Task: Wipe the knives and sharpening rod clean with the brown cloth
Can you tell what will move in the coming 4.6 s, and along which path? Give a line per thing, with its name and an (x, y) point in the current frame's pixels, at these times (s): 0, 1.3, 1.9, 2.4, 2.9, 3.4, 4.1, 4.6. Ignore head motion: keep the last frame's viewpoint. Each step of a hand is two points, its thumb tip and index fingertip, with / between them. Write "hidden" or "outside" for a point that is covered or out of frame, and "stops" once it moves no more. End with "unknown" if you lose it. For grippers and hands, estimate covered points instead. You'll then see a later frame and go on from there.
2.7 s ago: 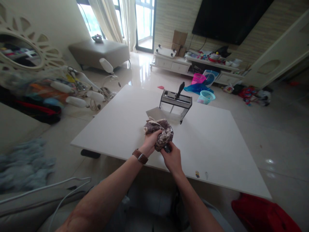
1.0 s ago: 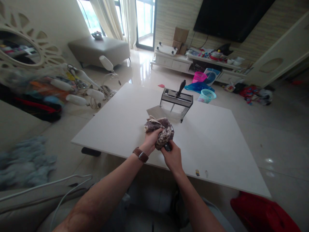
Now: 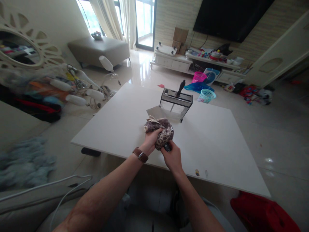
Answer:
brown patterned cloth: (160, 130) (157, 126) (150, 122) (156, 125) (148, 120) (134, 114) (158, 126) (143, 120)
left hand: (163, 128)/(161, 127) (160, 124)/(157, 123) (154, 120)/(152, 119) (160, 123)/(157, 122) (152, 117)/(150, 117) (137, 111)/(133, 108) (160, 124)/(157, 123) (147, 117)/(143, 115)
right hand: (161, 146)/(161, 143) (162, 146)/(161, 145) (160, 147)/(161, 150) (162, 146)/(162, 148) (162, 146)/(163, 148) (166, 147)/(166, 147) (165, 146)/(165, 145) (168, 149)/(166, 144)

